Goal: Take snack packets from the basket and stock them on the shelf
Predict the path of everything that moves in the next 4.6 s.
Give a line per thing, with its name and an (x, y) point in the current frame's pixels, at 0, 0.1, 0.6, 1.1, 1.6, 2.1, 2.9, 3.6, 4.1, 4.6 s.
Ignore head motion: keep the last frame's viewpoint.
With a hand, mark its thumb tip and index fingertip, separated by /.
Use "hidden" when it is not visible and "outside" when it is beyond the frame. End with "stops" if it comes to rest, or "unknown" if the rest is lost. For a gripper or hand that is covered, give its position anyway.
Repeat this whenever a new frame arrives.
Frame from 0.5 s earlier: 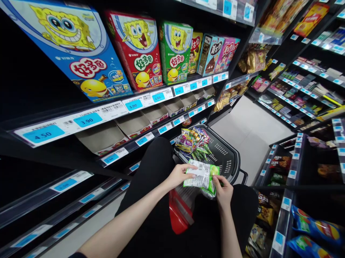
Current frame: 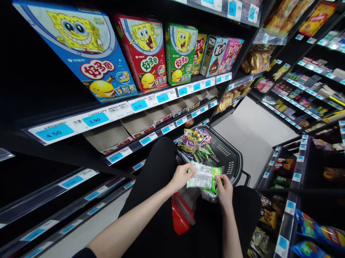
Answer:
left hand: (196, 170)/(193, 174) (196, 169)/(192, 173) (196, 172)/(199, 170) (197, 169)/(191, 177) (195, 166)/(189, 175) (192, 160)/(195, 170) (194, 166)/(190, 170) (195, 168)/(194, 162) (194, 164)/(192, 164) (193, 167)/(194, 164)
right hand: (216, 176)/(216, 181) (215, 176)/(215, 180) (221, 183)/(219, 181) (217, 177)/(218, 187) (215, 179)/(213, 182) (218, 180)/(216, 178) (214, 180)/(212, 182) (215, 180)/(218, 170) (213, 180)/(212, 179) (218, 180)/(217, 176)

